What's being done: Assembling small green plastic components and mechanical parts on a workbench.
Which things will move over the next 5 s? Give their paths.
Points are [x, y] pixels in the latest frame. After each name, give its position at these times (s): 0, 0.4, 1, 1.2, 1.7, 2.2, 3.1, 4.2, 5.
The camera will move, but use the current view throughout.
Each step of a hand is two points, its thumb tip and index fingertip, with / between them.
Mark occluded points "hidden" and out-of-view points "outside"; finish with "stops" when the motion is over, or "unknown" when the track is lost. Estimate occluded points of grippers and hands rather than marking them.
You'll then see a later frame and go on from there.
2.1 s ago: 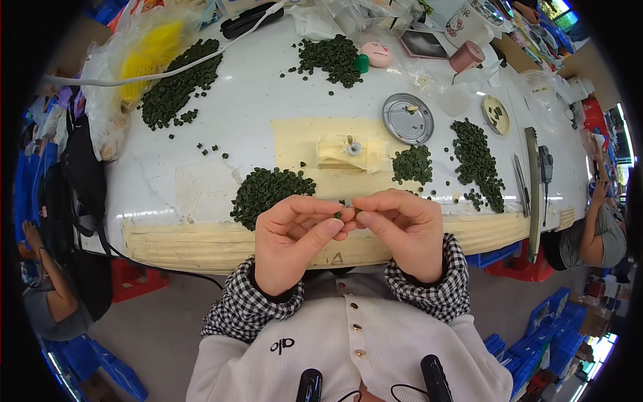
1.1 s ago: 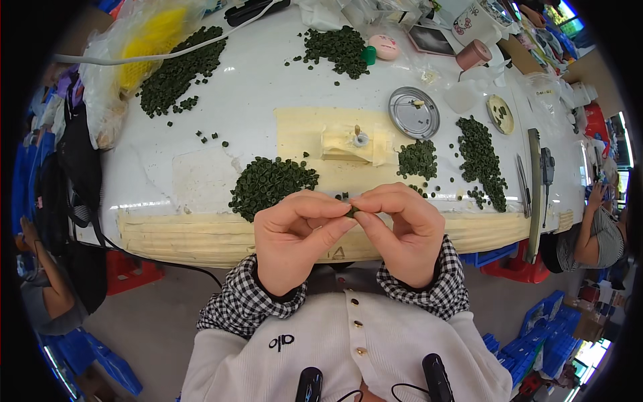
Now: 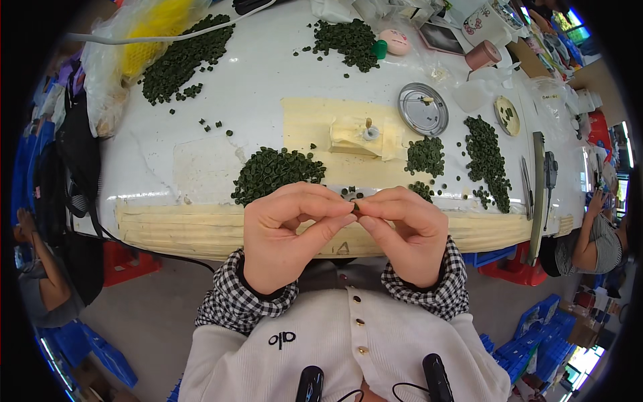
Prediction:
thin needle applicator with tan handle: [369, 124] [369, 124] [369, 124] [369, 124] [369, 124] [369, 124] [369, 124] [367, 166] [369, 125]
small green plastic wheel: [355, 208] [352, 206] [353, 206] [352, 206] [348, 204] [348, 205] [347, 180] [343, 178] [339, 175]
small green plastic disc: [357, 207] [354, 206] [355, 205] [354, 205] [351, 204] [350, 205] [349, 181] [345, 177] [341, 175]
left hand: [342, 225]/[345, 210] [341, 220]/[344, 201] [336, 214]/[345, 201] [337, 213]/[346, 200] [337, 218]/[340, 198] [338, 216]/[344, 200] [338, 194]/[340, 175] [333, 189]/[335, 173] [331, 188]/[332, 169]
right hand: [363, 224]/[360, 207] [365, 225]/[358, 205] [361, 223]/[355, 200] [362, 225]/[356, 203] [363, 224]/[356, 201] [362, 224]/[353, 203] [385, 143]/[390, 117] [375, 163]/[373, 154] [388, 182]/[379, 147]

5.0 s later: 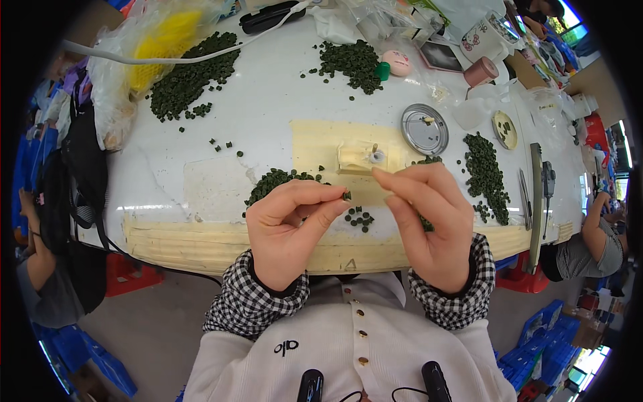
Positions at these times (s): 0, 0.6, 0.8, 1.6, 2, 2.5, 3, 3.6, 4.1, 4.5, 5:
small green plastic wheel: [347, 196] [349, 203] [350, 204] [351, 206] [354, 210] hidden hidden hidden hidden hidden hidden
small green plastic disc: [349, 196] [351, 203] [352, 204] [352, 206] [356, 210] hidden hidden hidden hidden hidden hidden
small green plastic wheel: hidden hidden hidden hidden hidden hidden [308, 227] [335, 230] [351, 214] stops
small green plastic disc: hidden hidden hidden hidden hidden hidden [409, 222] [371, 232] [374, 212] [363, 216] [361, 219]
left hand: [339, 208]/[340, 191] [340, 214]/[343, 199] [339, 214]/[345, 200] [341, 217]/[343, 202] [344, 222]/[348, 206] [326, 232]/[332, 220] [299, 233]/[300, 225] [327, 238]/[326, 224] [344, 224]/[350, 206] [345, 228]/[348, 207] [343, 220]/[348, 208]
right hand: [392, 202]/[384, 170] [370, 229]/[356, 201] [370, 229]/[356, 202] [368, 234]/[358, 205] [371, 236]/[362, 209] [408, 230]/[412, 222] [406, 224]/[410, 215] [373, 241]/[368, 227] [379, 223]/[366, 201] [368, 225]/[363, 204] [365, 225]/[360, 206]

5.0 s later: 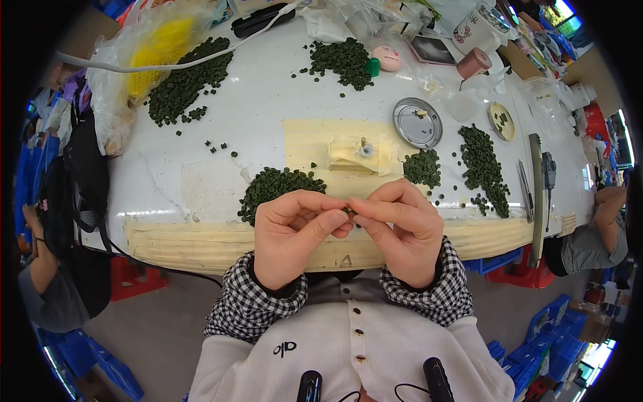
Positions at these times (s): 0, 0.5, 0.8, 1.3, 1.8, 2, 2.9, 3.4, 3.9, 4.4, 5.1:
thin needle applicator with tan handle: [364, 142] [364, 142] [364, 142] [364, 142] [364, 142] [364, 142] [364, 142] [382, 173] [361, 191] [371, 141] [364, 141]
small green plastic disc: [353, 213] [351, 214] [349, 211] [346, 207] [345, 202] [344, 203] [340, 200] [341, 201] stops
left hand: [336, 215]/[340, 203] [336, 215]/[340, 207] [339, 215]/[341, 211] [335, 214]/[337, 195] [332, 214]/[336, 194] [331, 214]/[336, 196] [329, 211]/[331, 192] [330, 212]/[332, 194] [331, 213]/[334, 194] [330, 212]/[332, 194] [334, 214]/[335, 198]
right hand: [358, 219]/[350, 200] [358, 221]/[350, 200] [356, 223]/[348, 203] [358, 222]/[350, 203] [357, 223]/[349, 203] [357, 224]/[348, 203] [382, 148]/[385, 129] [391, 167]/[400, 155] [366, 188]/[370, 176] [380, 141]/[388, 133] [360, 207]/[356, 194]

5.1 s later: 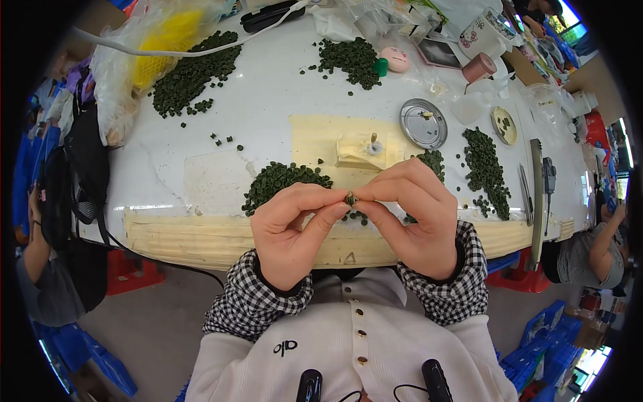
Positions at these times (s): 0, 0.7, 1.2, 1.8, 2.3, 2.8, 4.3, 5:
left hand: [340, 210]/[342, 195] [341, 211]/[343, 196] [340, 211]/[341, 194] [338, 211]/[340, 196] [336, 211]/[335, 195] [336, 211]/[336, 195] [434, 318]/[440, 299] [437, 304]/[438, 298]
right hand: [367, 204]/[365, 191] [366, 210]/[364, 194] [365, 208]/[363, 193] [364, 209]/[361, 193] [361, 212]/[356, 194] [360, 214]/[352, 195] [401, 195]/[398, 192] [391, 199]/[388, 194]

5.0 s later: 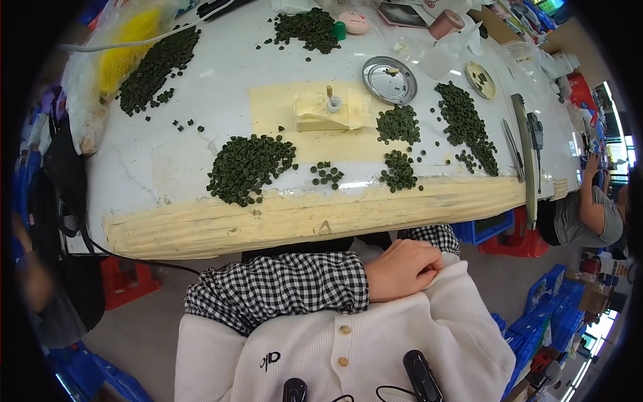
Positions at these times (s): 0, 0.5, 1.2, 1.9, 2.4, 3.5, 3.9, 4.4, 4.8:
small green plastic wheel: hidden hidden hidden hidden hidden hidden hidden [301, 175] [343, 172]
small green plastic disc: hidden hidden hidden hidden hidden hidden hidden [375, 170] [358, 169]
left hand: [433, 272]/[433, 266] [431, 267]/[436, 262] [435, 254]/[430, 250] [443, 261]/[440, 255] [354, 269]/[374, 248] [278, 181]/[289, 159] [277, 172]/[284, 162] [294, 184]/[295, 169] [334, 182]/[338, 161]
right hand: [370, 166]/[366, 163] [368, 165]/[364, 162] [365, 165]/[361, 162] [364, 162]/[359, 160] [379, 234]/[386, 230] [391, 183]/[391, 172] [400, 172]/[400, 158] [374, 181]/[364, 158] [361, 184]/[349, 158]

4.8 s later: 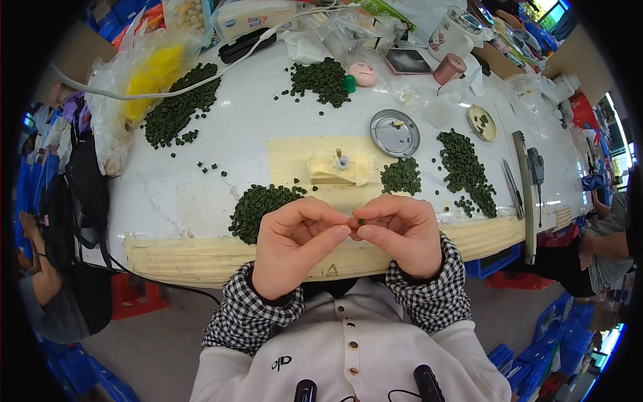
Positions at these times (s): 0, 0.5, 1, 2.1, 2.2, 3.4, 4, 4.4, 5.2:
small green plastic wheel: [348, 225] [337, 222] [344, 228] [340, 221] [340, 221] [338, 220] [337, 219] [337, 219] [331, 209]
small green plastic disc: [361, 222] [359, 223] [357, 225] [342, 221] [343, 221] [342, 220] [340, 219] [340, 219] [334, 209]
left hand: [339, 233]/[343, 216] [333, 236]/[336, 214] [335, 238]/[338, 223] [332, 232]/[331, 217] [332, 231]/[331, 218] [331, 231]/[331, 216] [330, 227]/[331, 213] [331, 227]/[331, 213] [324, 218]/[326, 203]

